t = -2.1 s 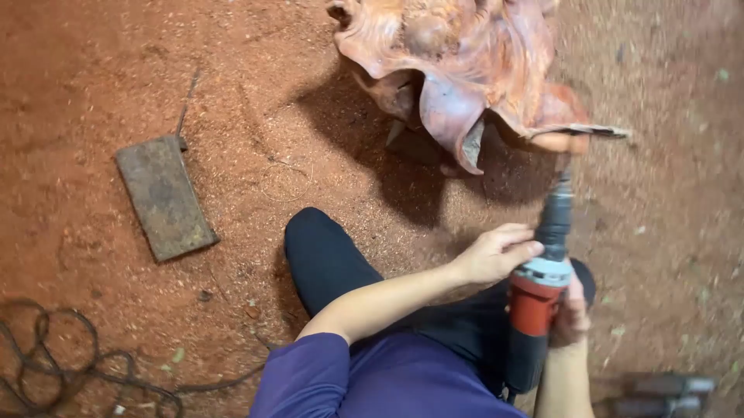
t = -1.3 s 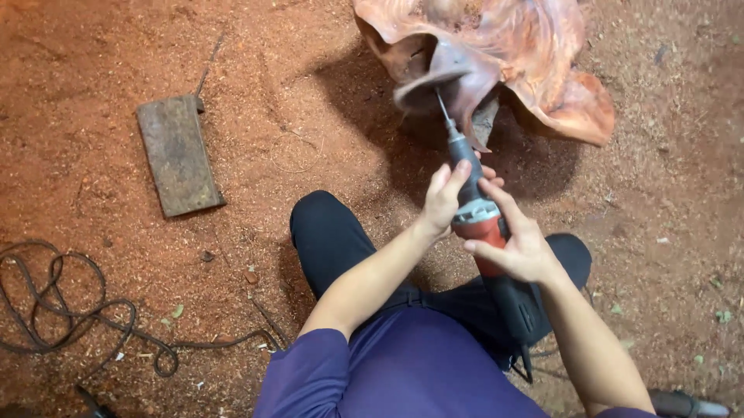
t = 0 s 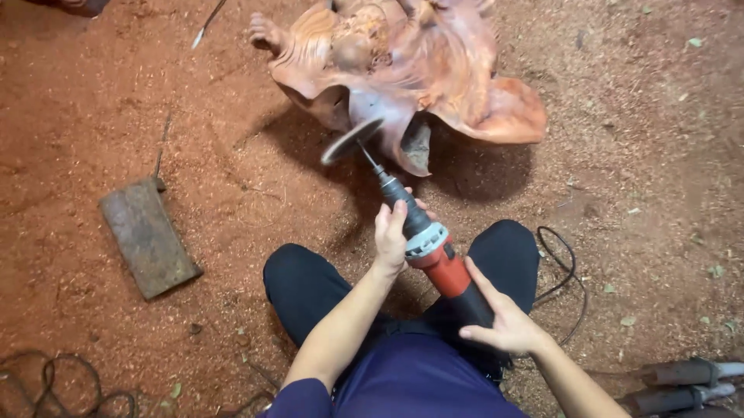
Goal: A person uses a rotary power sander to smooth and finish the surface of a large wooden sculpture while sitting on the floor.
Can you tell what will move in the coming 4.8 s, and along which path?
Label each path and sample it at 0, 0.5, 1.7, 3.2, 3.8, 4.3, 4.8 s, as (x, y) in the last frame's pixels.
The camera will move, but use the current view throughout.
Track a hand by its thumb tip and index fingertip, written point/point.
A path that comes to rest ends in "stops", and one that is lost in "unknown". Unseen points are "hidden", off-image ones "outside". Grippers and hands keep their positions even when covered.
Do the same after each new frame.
left hand: (402, 203)/(409, 190) (430, 215)/(429, 192) (444, 223)/(451, 221) (409, 205)/(421, 205) (396, 185)/(411, 183) (399, 175)/(414, 172) (411, 174)/(405, 145)
right hand: (460, 334)/(469, 261) (501, 341)/(493, 280) (512, 341)/(500, 283) (481, 321)/(471, 263) (457, 301)/(454, 247) (452, 298)/(454, 243) (454, 303)/(458, 247)

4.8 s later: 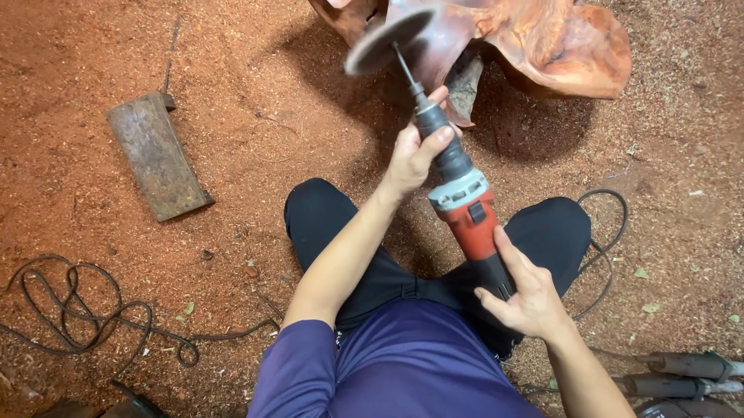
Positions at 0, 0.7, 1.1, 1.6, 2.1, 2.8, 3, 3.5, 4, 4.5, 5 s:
left hand: (450, 133)/(445, 89) (470, 113)/(475, 94) (496, 146)/(495, 111) (512, 152)/(515, 145) (499, 169)/(496, 154) (507, 169)/(480, 159) (503, 170)/(476, 160) (518, 166)/(495, 166) (502, 180)/(481, 161) (490, 191)/(462, 169) (519, 201)/(495, 173)
right hand: (479, 291)/(495, 229) (511, 271)/(520, 211) (513, 285)/(529, 227) (583, 281)/(578, 215) (634, 270)/(594, 205) (566, 294)/(558, 224) (555, 294)/(551, 226) (541, 292)/(546, 220) (557, 297)/(550, 231) (549, 312)/(536, 247) (552, 325)/(549, 264)

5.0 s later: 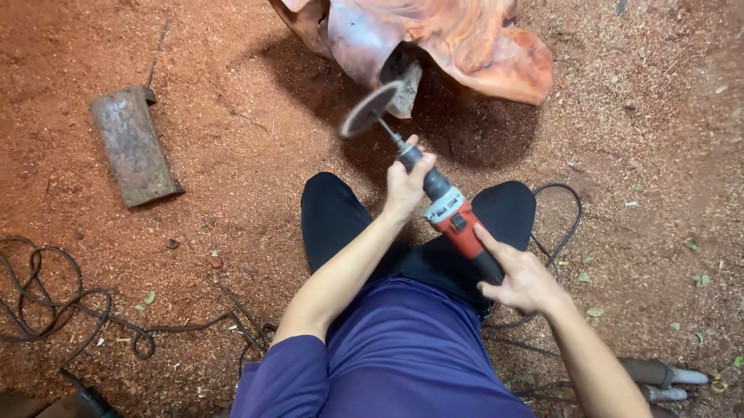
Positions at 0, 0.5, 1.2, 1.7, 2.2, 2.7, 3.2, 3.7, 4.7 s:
left hand: (436, 155)/(424, 139) (470, 132)/(448, 124) (469, 140)/(441, 133) (464, 144)/(449, 145) (427, 157)/(413, 131) (480, 110)/(465, 112) (478, 106)/(464, 113) stops
right hand: (484, 291)/(479, 229) (454, 285)/(479, 207) (467, 295)/(486, 214) (477, 301)/(487, 221) (464, 308)/(468, 237) (455, 232)/(489, 165) (446, 227)/(483, 164) (449, 229)/(482, 165) (451, 222)/(485, 157)

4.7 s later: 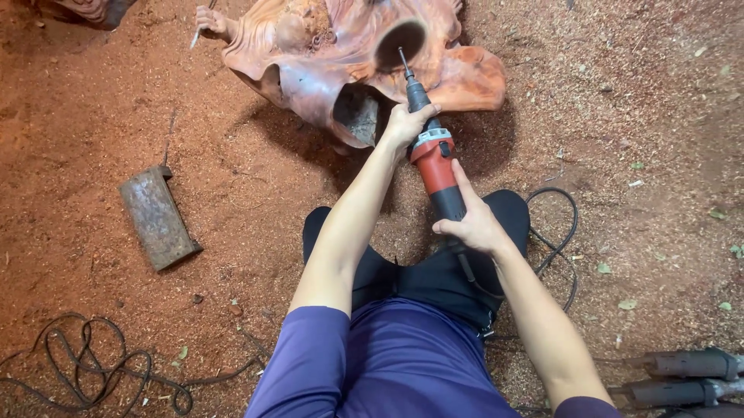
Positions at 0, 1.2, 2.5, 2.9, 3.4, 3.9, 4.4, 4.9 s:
left hand: (438, 107)/(431, 115) (439, 70)/(432, 85) (429, 70)/(432, 76) (426, 69)/(423, 80) (415, 68)/(412, 76) (410, 62)/(410, 69) (405, 57)/(403, 68) (401, 53)/(402, 64)
right hand: (425, 227)/(449, 157) (448, 157)/(457, 110) (463, 146)/(459, 112) (467, 132)/(462, 99) (478, 110)/(458, 88) (469, 107)/(452, 84) (460, 110)/(444, 86) (441, 115)/(432, 86)

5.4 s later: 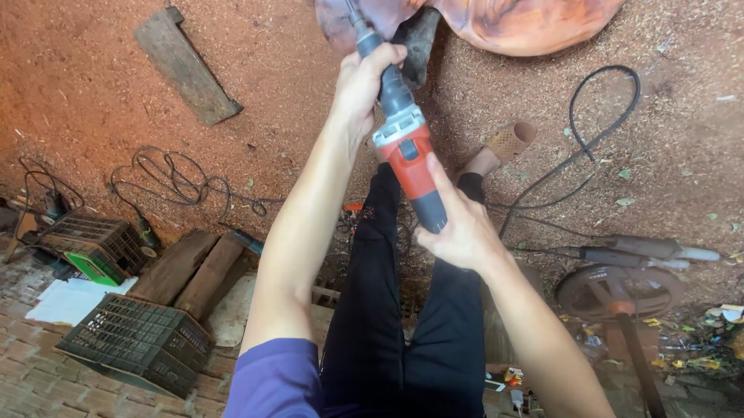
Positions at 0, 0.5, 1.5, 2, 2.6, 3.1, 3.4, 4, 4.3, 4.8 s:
left hand: (397, 54)/(397, 58) (372, 71)/(374, 59) (354, 95)/(364, 69) (360, 90)/(368, 62) (368, 70)/(376, 52) (375, 58)/(374, 46) (382, 62)/(379, 51) (356, 47)/(361, 45) (356, 53)/(361, 40) (328, 44)/(343, 31)
right hand: (426, 235)/(433, 154) (427, 240)/(422, 166) (445, 231)/(427, 170) (444, 228)/(432, 170) (432, 227)/(422, 161) (404, 239)/(414, 162) (394, 245)/(413, 169) (368, 230)/(382, 149) (349, 234)/(374, 161) (336, 220)/(354, 148)

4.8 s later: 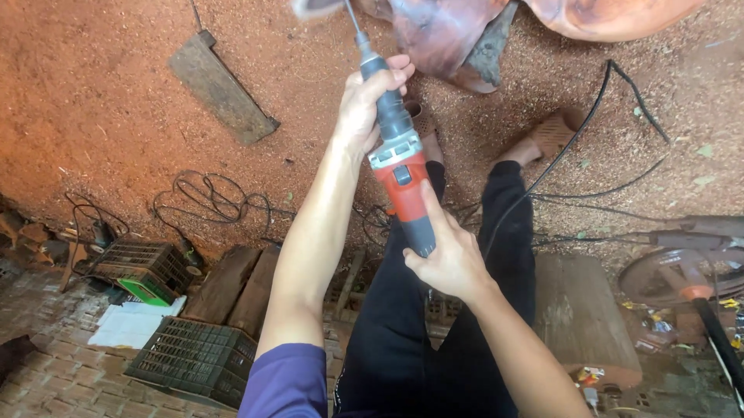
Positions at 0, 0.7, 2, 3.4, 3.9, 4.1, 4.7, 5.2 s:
left hand: (400, 81)/(408, 62) (368, 72)/(383, 63) (356, 57)/(369, 57) (351, 66)/(379, 52) (376, 75)/(388, 69) (377, 73)/(386, 65) (392, 63)/(397, 72) (400, 68)/(402, 44)
right hand: (413, 257)/(428, 183) (407, 248)/(415, 166) (422, 228)/(419, 153) (399, 243)/(399, 170) (395, 257)/(411, 187) (397, 254)/(411, 185) (397, 254)/(421, 182) (408, 256)/(426, 186)

